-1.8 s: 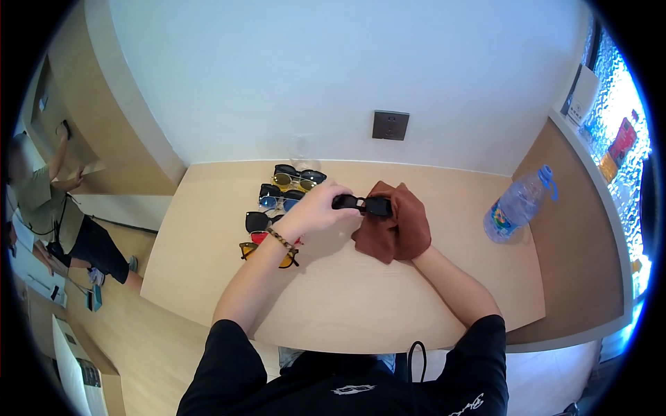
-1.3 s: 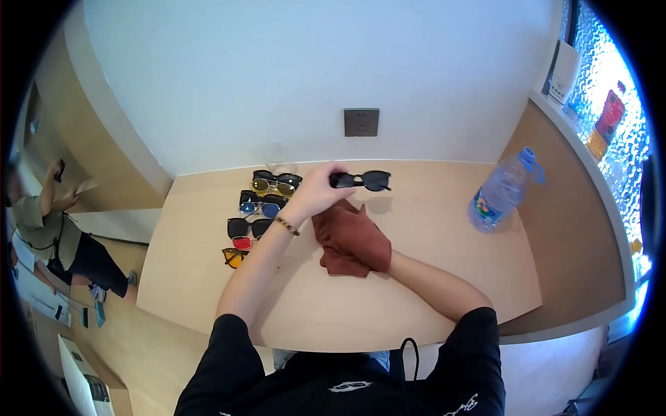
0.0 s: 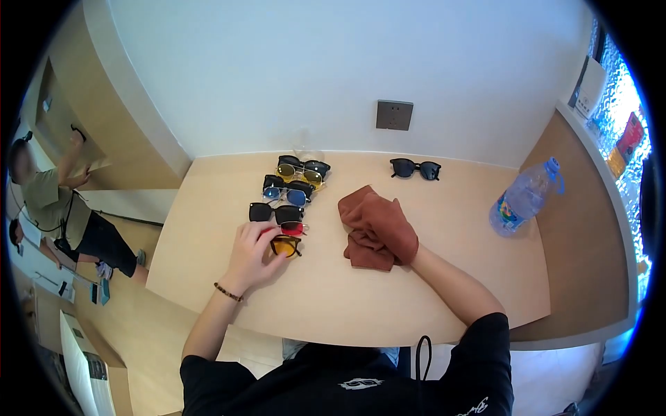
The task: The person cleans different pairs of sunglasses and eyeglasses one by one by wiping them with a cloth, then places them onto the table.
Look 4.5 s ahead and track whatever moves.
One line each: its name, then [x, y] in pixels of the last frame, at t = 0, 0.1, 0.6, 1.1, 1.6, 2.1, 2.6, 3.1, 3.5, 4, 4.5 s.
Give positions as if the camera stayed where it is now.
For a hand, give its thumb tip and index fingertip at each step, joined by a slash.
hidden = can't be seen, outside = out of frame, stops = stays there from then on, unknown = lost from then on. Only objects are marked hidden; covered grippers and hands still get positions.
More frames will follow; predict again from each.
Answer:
orange-lens sunglasses with black frame: [277, 245] [275, 246] [281, 240] [348, 184] [340, 183] [346, 188] [354, 200] [359, 188] [346, 181] [330, 181] [358, 193]
brown cleaning cloth: [377, 229] [376, 229] [377, 230] [382, 233] [379, 228] [381, 231] [384, 236] [386, 228] [398, 216] stops
left hand: [281, 250]/[278, 229] [280, 259]/[277, 235] [282, 238]/[284, 228] [348, 185]/[356, 175] [341, 187]/[340, 169] [349, 206]/[351, 172] [351, 211]/[355, 168] [370, 220]/[364, 186] [360, 210]/[354, 185] [334, 187]/[341, 179] [352, 205]/[366, 198]
right hand: [357, 218]/[376, 224] [357, 217]/[376, 224] [357, 214]/[377, 224] [366, 208]/[357, 203] [365, 199]/[360, 202] [356, 210]/[352, 210] [364, 210]/[350, 208] [371, 195]/[359, 193] [401, 190]/[400, 178] [405, 187]/[386, 189] [392, 182]/[370, 193]

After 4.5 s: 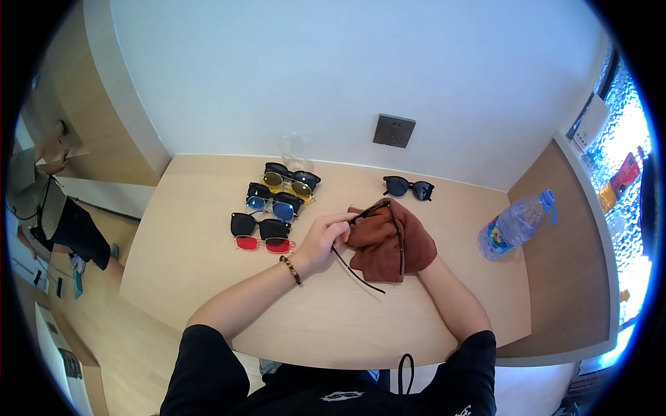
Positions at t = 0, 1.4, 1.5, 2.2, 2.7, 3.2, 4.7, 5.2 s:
orange-lens sunglasses with black frame: [360, 215] [364, 227] [364, 227] [362, 220] [352, 219] [340, 221] [347, 231] [343, 234]
brown cleaning cloth: [391, 240] [386, 249] [386, 251] [385, 244] [379, 251] [379, 252] [379, 258] [381, 247]
left hand: [346, 223]/[359, 216] [349, 221]/[360, 239] [352, 222]/[359, 241] [333, 203]/[357, 215] [353, 229]/[357, 204] [328, 195]/[339, 218] [365, 242]/[365, 214] [360, 227]/[361, 224]
right hand: [392, 204]/[367, 213] [371, 223]/[361, 224] [380, 215]/[366, 222] [390, 210]/[376, 218] [363, 230]/[367, 236] [371, 227]/[358, 231] [365, 233]/[360, 235] [385, 214]/[372, 217]

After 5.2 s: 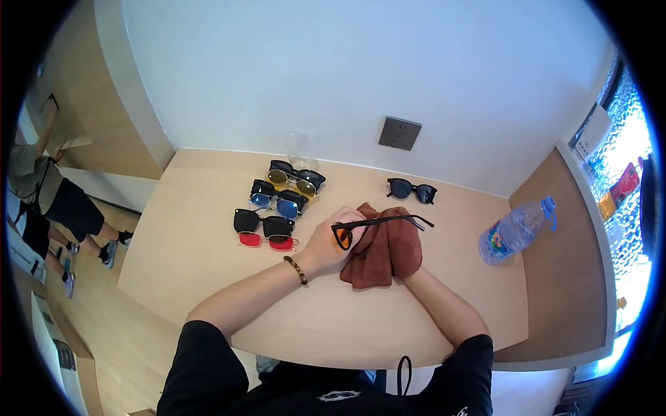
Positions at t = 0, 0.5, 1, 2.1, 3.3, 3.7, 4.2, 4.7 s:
orange-lens sunglasses with black frame: [347, 233] [341, 210] [337, 198] [352, 223] [371, 210] [360, 201] [367, 217] [367, 213]
brown cleaning cloth: [383, 248] [384, 244] [384, 244] [396, 239] [385, 251] [388, 241] stops
left hand: [364, 226]/[365, 223] [350, 213]/[354, 202] [342, 208]/[343, 198] [368, 260]/[367, 202] [367, 238]/[364, 212] [354, 214]/[351, 208] [353, 232]/[356, 209] [363, 233]/[356, 207]
right hand: [389, 215]/[376, 217] [395, 212]/[383, 221] [386, 218]/[370, 222] [408, 206]/[396, 216] [365, 231]/[360, 237] [403, 208]/[381, 213] [386, 215]/[376, 216] [395, 208]/[386, 213]

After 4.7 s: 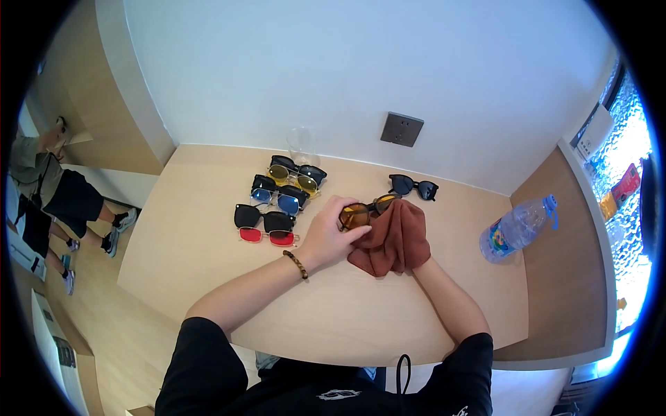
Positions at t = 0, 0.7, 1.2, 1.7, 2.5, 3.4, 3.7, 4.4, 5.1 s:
orange-lens sunglasses with black frame: [369, 210] [362, 201] [415, 202] stops
red-lens sunglasses with thin metal frame: [265, 236] [265, 236] [265, 236] [265, 236] [265, 236] [276, 230] [295, 213] [355, 189] [364, 217]
brown cleaning cloth: [392, 238] [390, 237] [380, 256] [381, 254] [400, 244] [398, 243] [394, 244] [391, 253] [391, 242]
left hand: [364, 230]/[358, 203] [358, 219]/[356, 198] [404, 214]/[413, 192] [409, 211]/[417, 191] [356, 237]/[362, 227] [270, 232]/[268, 229] [306, 206]/[304, 209] [361, 186]/[366, 194] [369, 218]/[369, 225]
right hand: [397, 205]/[388, 210] [397, 209]/[391, 204] [362, 264]/[369, 263] [364, 261]/[367, 260] [416, 209]/[388, 223] [416, 208]/[385, 221] [392, 221]/[385, 228] [369, 246]/[375, 243] [371, 234]/[373, 227]

